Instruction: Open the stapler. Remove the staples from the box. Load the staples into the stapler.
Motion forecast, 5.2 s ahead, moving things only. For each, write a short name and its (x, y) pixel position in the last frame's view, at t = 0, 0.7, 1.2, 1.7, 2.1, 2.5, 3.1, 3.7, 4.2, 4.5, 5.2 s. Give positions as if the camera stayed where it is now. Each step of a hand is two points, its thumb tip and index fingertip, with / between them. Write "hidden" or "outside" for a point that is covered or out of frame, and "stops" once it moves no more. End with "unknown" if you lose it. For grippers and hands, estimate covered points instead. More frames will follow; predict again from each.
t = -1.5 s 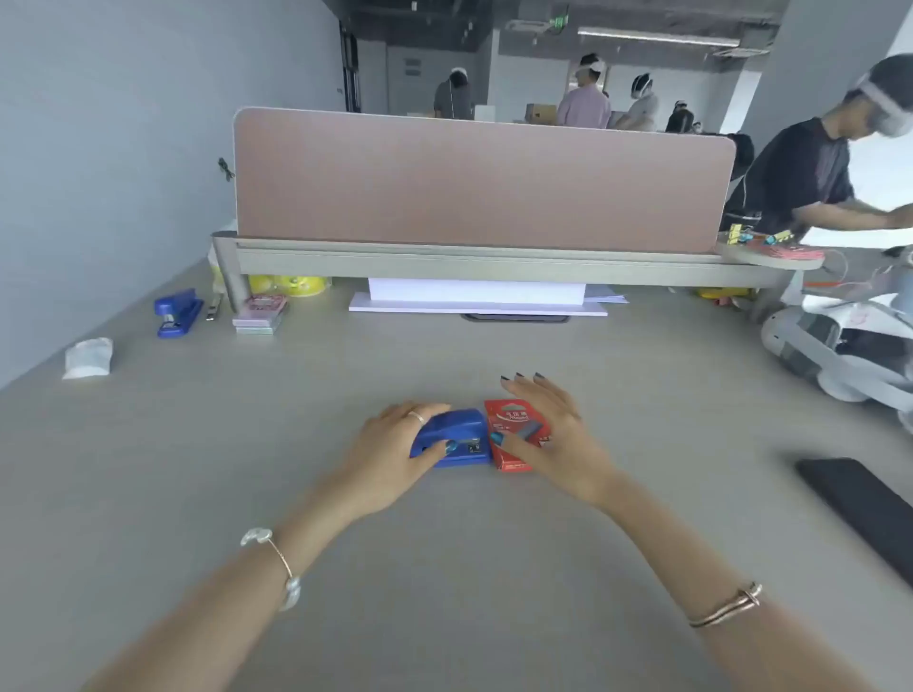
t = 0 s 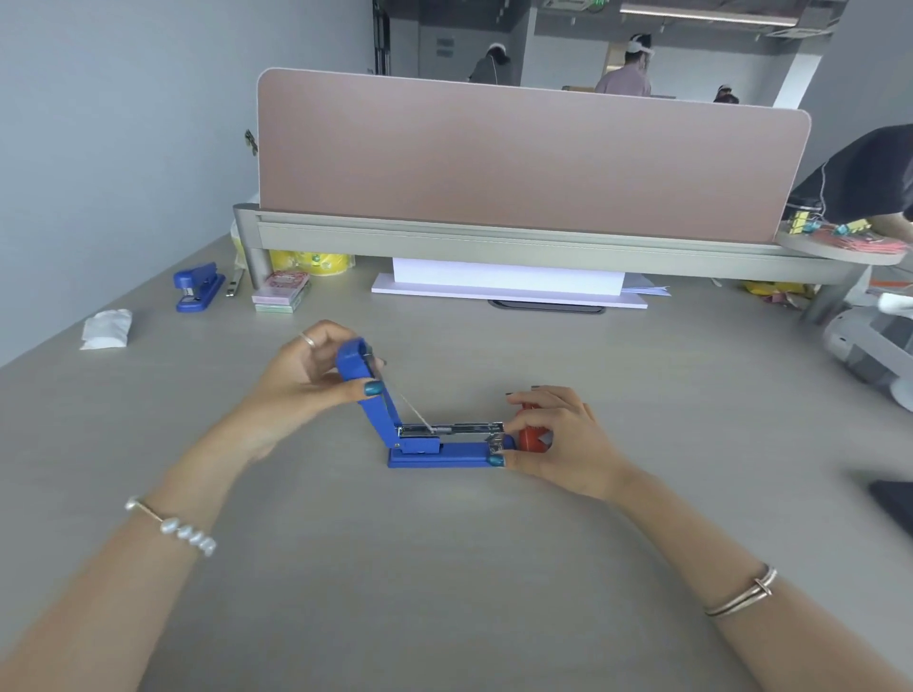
blue stapler: (432, 444) (427, 444) (408, 443) (408, 443) (408, 443) (408, 443) (408, 443) (408, 443) (408, 443) (408, 443) (420, 443)
red staple box: (534, 434) (553, 434) (533, 422) (509, 432) (507, 438) (505, 436) (505, 444) (542, 441) (600, 437) (617, 457) (615, 454)
strip of metal staples: hidden hidden hidden hidden (528, 435) (562, 402) (580, 432) (599, 402) (638, 382) (645, 383) (480, 417)
left hand: (383, 395)/(366, 358) (378, 430)/(376, 371) (572, 478)/(521, 363) (531, 481)/(508, 388) (527, 486)/(509, 396) (523, 483)/(504, 395) (534, 495)/(512, 404) (568, 487)/(549, 384) (630, 483)/(588, 402) (641, 501)/(588, 391) (386, 450)/(390, 409)
right hand: (497, 455)/(496, 433) (517, 476)/(543, 398) (556, 427)/(533, 418) (528, 428)/(517, 415) (561, 425)/(521, 413) (570, 405)/(580, 410) (530, 444)/(526, 418) (610, 408)/(556, 371) (639, 391)/(628, 367) (625, 373)/(635, 376) (483, 419)/(485, 414)

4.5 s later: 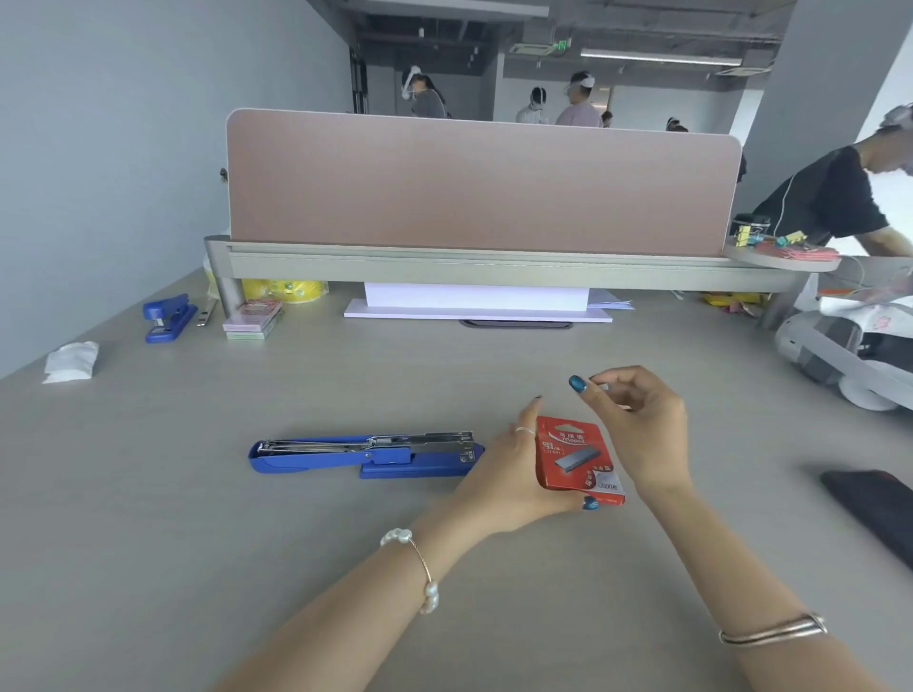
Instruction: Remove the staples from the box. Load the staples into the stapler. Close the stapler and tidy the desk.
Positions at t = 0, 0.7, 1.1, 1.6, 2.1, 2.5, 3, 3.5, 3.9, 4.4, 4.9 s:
blue stapler: (389, 455) (384, 456) (391, 456) (391, 455) (391, 455) (398, 453) (435, 448) (444, 453) (425, 449) (429, 447) (420, 372)
red staple box: (578, 459) (570, 454) (570, 454) (570, 454) (570, 454) (570, 454) (570, 454) (570, 454) (575, 461) (532, 458) (493, 369)
strip of metal staples: (601, 387) (446, 429) (431, 438) (429, 439) (439, 439) (439, 439) hidden hidden hidden hidden hidden
left hand: (602, 501)/(550, 398) (349, 464)/(354, 424) (315, 471)/(317, 434) (315, 470)/(317, 444) (309, 473)/(313, 431) (338, 396)/(323, 347) (448, 433)/(463, 405) (450, 442)/(468, 420) (423, 440)/(442, 404) (418, 445)/(433, 419) (412, 370)/(425, 351)
right hand: (580, 378)/(590, 380) (447, 430)/(448, 425) (447, 435)/(450, 431) (443, 436)/(444, 436) (461, 428)/(456, 419) (485, 469)/(471, 454) (514, 441)/(472, 450) (510, 439)/(475, 449) (566, 472)/(548, 412) (534, 500)/(514, 460) (500, 398)/(488, 375)

